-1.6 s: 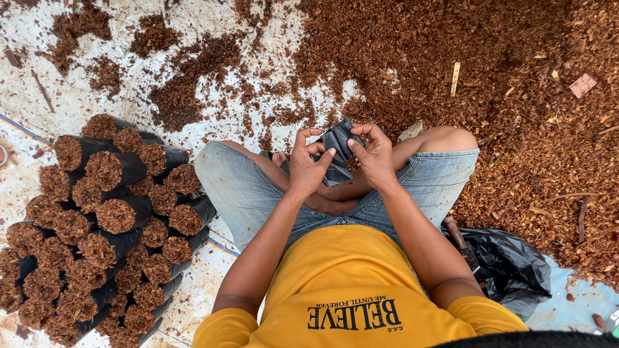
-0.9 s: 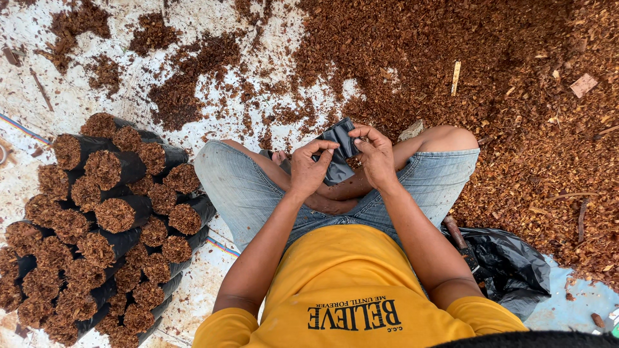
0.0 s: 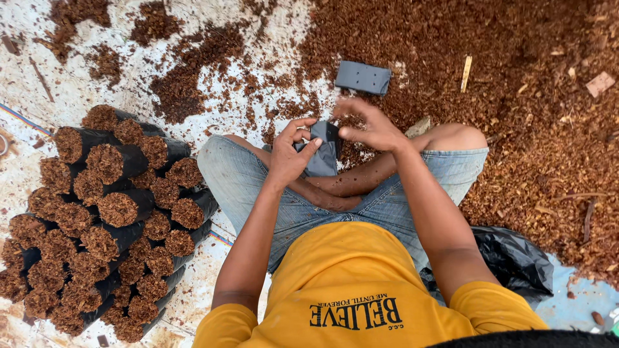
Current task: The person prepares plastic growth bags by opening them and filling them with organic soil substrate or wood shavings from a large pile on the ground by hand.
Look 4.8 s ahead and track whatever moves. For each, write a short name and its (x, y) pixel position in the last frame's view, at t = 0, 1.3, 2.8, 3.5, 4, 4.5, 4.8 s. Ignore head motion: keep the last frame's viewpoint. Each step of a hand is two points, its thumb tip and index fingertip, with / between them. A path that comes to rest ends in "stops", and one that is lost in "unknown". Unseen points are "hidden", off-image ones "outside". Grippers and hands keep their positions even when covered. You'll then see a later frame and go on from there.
black plastic grow bag: (322, 150) (333, 145) (338, 120) (326, 136) (319, 144) (318, 143) (334, 115)
flat stack of folded black plastic bags: (363, 77) (363, 77) (360, 119) (344, 135) (338, 148) (338, 136) (342, 103)
left hand: (318, 143)/(315, 124) (322, 136)/(327, 130) (343, 129)/(346, 111) (321, 140)/(325, 124) (334, 135)/(324, 137) (312, 154)/(311, 138) (328, 129)/(337, 120)
right hand: (342, 134)/(344, 114) (351, 139)/(347, 140) (353, 132)/(360, 120) (347, 144)/(342, 128) (333, 151)/(323, 135) (332, 147)/(329, 134) (342, 134)/(349, 113)

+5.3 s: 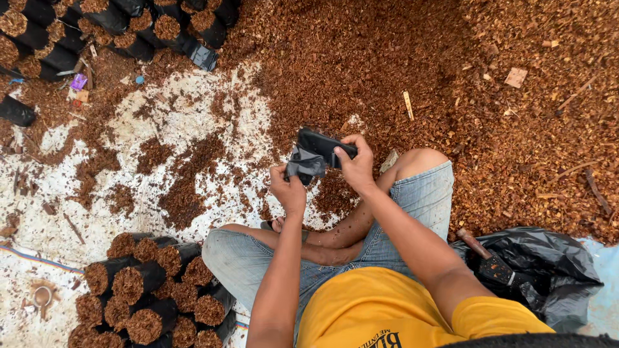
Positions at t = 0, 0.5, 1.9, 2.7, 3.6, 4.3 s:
black plastic grow bag: (305, 166) (275, 164) (327, 118) (326, 121) (317, 122) (327, 137)
flat stack of folded black plastic bags: (326, 148) (316, 194) stops
left hand: (290, 178)/(289, 175) (267, 178)/(263, 174) (318, 127)/(325, 125) (328, 133)/(326, 117) (320, 135)/(321, 127) (327, 149)/(325, 138)
right hand: (340, 151)/(347, 145) (329, 176)/(330, 169) (357, 73)/(381, 61) (337, 127)/(334, 127) (323, 123)/(319, 117) (355, 122)/(355, 123)

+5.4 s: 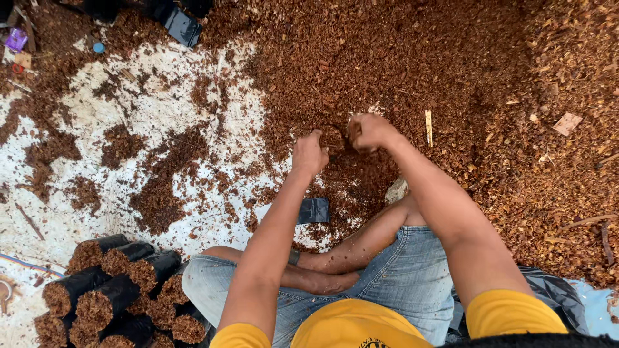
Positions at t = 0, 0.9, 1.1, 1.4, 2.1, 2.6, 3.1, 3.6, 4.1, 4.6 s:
black plastic grow bag: (332, 141) (338, 141) (325, 139) (331, 143) (326, 144) (328, 150) (328, 152) (330, 149) (327, 148) (322, 151)
left hand: (326, 157)/(325, 141) (327, 155)/(318, 136) (320, 162)/(315, 136) (319, 157)/(326, 150) (323, 164)/(311, 144) (315, 168)/(308, 148) (316, 146)/(303, 147) (324, 159)/(314, 142) (324, 158)/(317, 141) (336, 163)/(312, 147)
right hand: (357, 148)/(349, 134) (355, 152)/(356, 143) (343, 149)/(342, 134) (355, 153)/(348, 130) (336, 155)/(334, 145) (335, 165)/(326, 147) (344, 141)/(343, 123) (355, 169)/(349, 154) (339, 155)/(337, 147) (340, 137)/(342, 132)

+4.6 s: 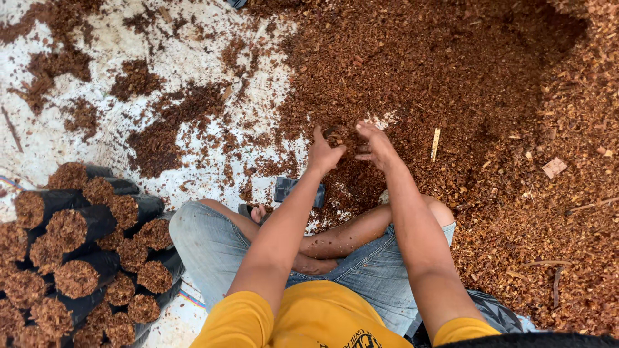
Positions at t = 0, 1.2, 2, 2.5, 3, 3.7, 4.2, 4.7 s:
black plastic grow bag: (337, 138) (108, 241) (123, 240) (186, 238) (189, 235) (177, 243) stops
flat stack of folded black plastic bags: (293, 191) (293, 191) (293, 191) (293, 191) (293, 191) (293, 198) (301, 214) (301, 214)
left hand: (347, 152)/(327, 133) (119, 261)/(125, 257) (131, 266)/(136, 260) (190, 255)/(195, 252) (175, 246)/(194, 250) (198, 245)/(184, 236) (306, 185)/(311, 169) (299, 193)/(303, 186)
right hand: (356, 129)/(357, 128) (361, 151)/(364, 148) (342, 169)/(348, 159) (338, 172)/(344, 161) (326, 182)/(329, 172) (305, 210)/(307, 194) (355, 203)/(355, 205) (326, 162)/(323, 150)

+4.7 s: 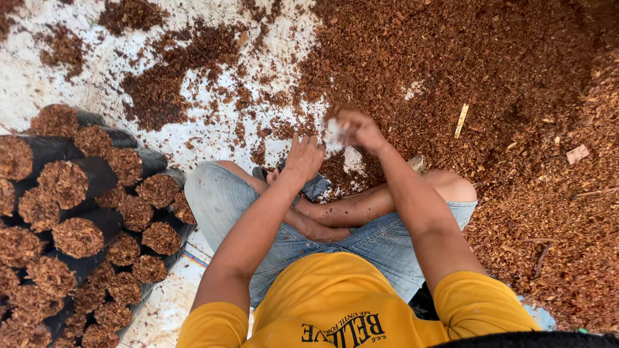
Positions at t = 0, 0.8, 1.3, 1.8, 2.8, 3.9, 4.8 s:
flat stack of folded black plastic bags: (311, 186) (311, 186) (312, 178) (315, 178) (328, 175) (356, 155) (313, 173)
left hand: (316, 163)/(321, 156) (318, 157)/(326, 147) (304, 178)/(288, 147) (306, 174)/(298, 159) (322, 180)/(324, 169) (352, 161)/(341, 161) (310, 166)/(312, 163)
right hand: (348, 133)/(345, 120) (398, 52)/(392, 34) (456, 104)/(465, 81) (420, 128)/(414, 127) (546, 230)/(581, 231) (341, 178)/(345, 163) (340, 186)/(328, 171)

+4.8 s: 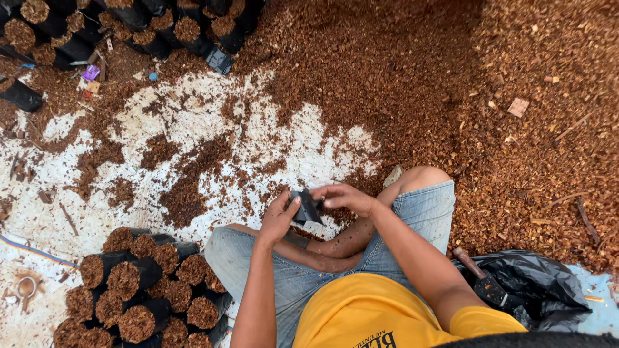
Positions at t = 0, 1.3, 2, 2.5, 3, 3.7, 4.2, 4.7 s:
black plastic grow bag: hidden (317, 190) (329, 188) (335, 186) (341, 173) (342, 156) (350, 137) (346, 139)
left hand: (299, 201)/(303, 201) (323, 204)/(321, 209) (315, 204)/(315, 196) (329, 184)/(329, 185) (323, 167)/(324, 172) (339, 160)/(338, 157) (345, 147)/(347, 144) (345, 148)/(342, 153)
right hand: (324, 206)/(314, 201) (323, 217)/(326, 220) (349, 196)/(350, 186) (342, 193)/(340, 194) (398, 42)/outside (389, 110)/(396, 107) (396, 74)/(383, 83) (361, 102)/(351, 108)

